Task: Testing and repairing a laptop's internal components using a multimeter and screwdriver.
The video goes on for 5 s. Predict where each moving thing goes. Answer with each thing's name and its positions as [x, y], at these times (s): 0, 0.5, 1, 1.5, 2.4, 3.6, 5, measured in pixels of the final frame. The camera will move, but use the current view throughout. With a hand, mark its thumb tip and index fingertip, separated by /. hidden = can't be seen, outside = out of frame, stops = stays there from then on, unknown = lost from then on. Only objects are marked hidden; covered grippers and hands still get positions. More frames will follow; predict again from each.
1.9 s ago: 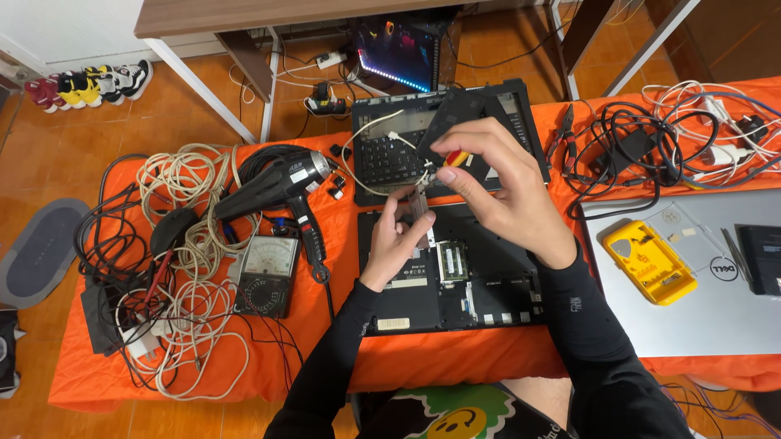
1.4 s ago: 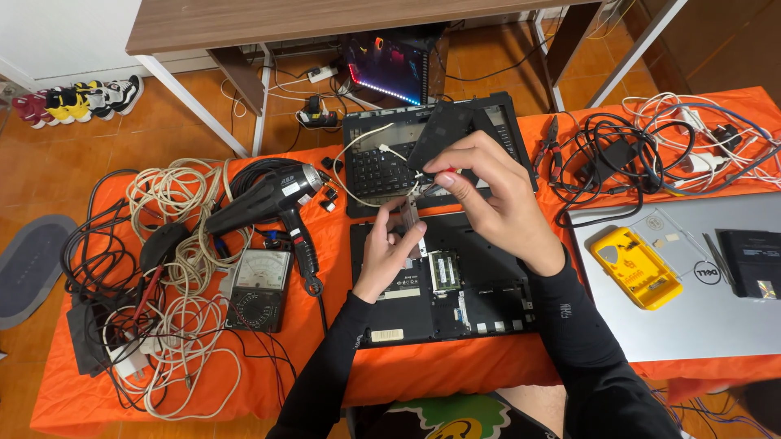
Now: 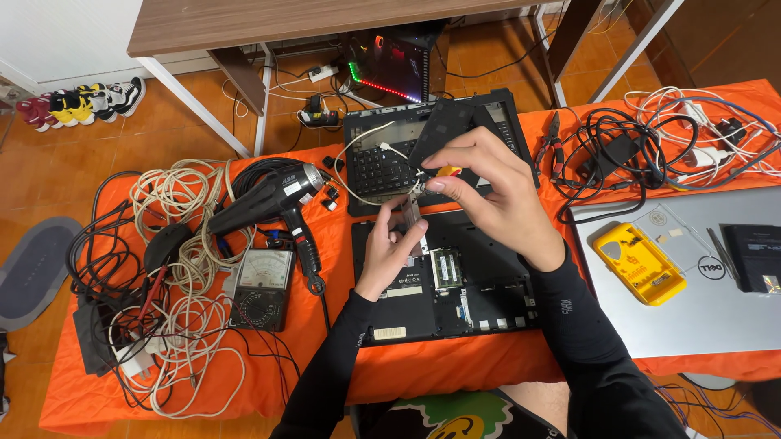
right hand: [432, 185]/[433, 163] [430, 188]/[425, 160] [439, 180]/[432, 153] [437, 177]/[427, 140] [440, 173]/[426, 136] [444, 168]/[430, 141] [443, 173]/[432, 147]

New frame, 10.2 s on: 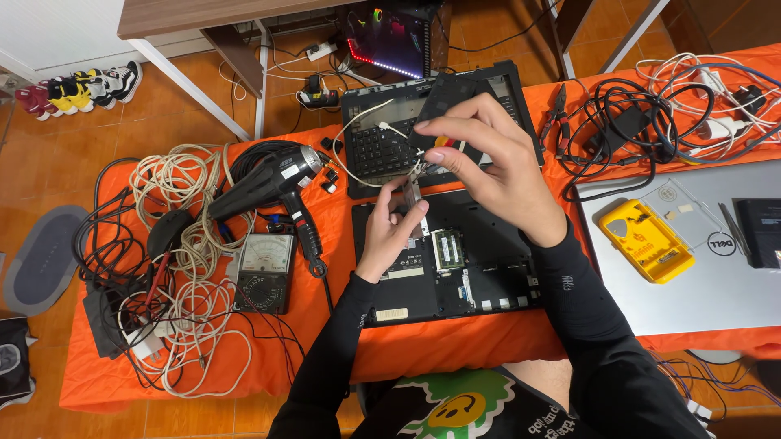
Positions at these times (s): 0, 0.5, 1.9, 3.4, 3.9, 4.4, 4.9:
right hand: [430, 156]/[425, 127] [435, 148]/[424, 110] [437, 158]/[433, 117] [435, 162]/[429, 119] [444, 154]/[429, 112] [438, 157]/[435, 124] [438, 155]/[433, 124]

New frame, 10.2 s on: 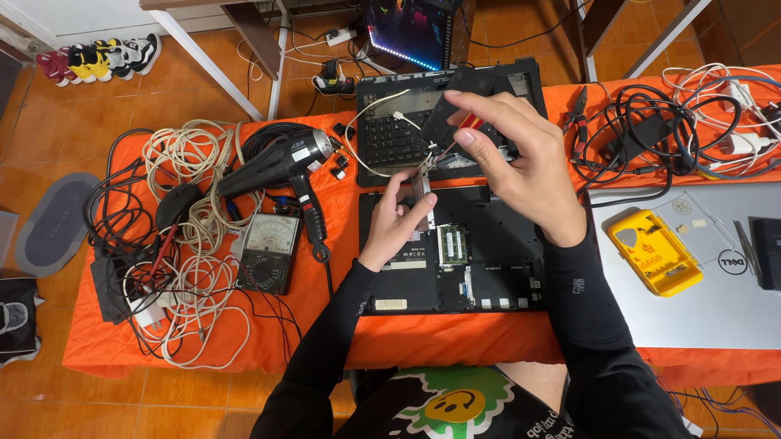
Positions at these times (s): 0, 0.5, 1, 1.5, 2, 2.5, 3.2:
red and yellow screwdriver: [463, 128] [461, 130] [462, 133] [463, 127] [486, 124] [708, 167] outside
left hand: [431, 199]/[420, 171] [431, 199]/[420, 172] [431, 198]/[420, 172] [431, 199]/[419, 171] [430, 198]/[419, 167] [425, 190]/[413, 160] [427, 175]/[415, 145]
right hand: [455, 136]/[451, 97] [454, 137]/[449, 102] [453, 140]/[448, 97] [455, 134]/[452, 88] [498, 113]/[504, 80] [768, 164]/outside outside

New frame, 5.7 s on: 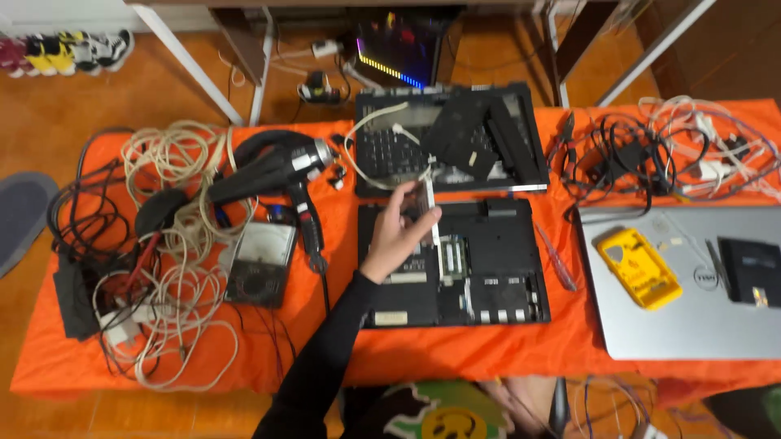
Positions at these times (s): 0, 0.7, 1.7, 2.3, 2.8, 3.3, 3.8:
red and yellow screwdriver: hidden [533, 409] outside [555, 436] [526, 414] [546, 407] hidden
hard drive in metal caddy: [426, 206] hidden hidden hidden hidden hidden [396, 199]
left hand: [436, 214]/[423, 186] [396, 188]/[385, 193] [383, 202]/[375, 194] [366, 193]/[369, 201] [365, 198]/[364, 202] [366, 204]/[367, 213] [408, 200]/[400, 188]
right hand: [495, 413]/[492, 422] [513, 389]/[511, 397] [512, 432]/[485, 404] outside [498, 416]/[497, 404] [520, 411]/[516, 405] [514, 414]/[507, 406]

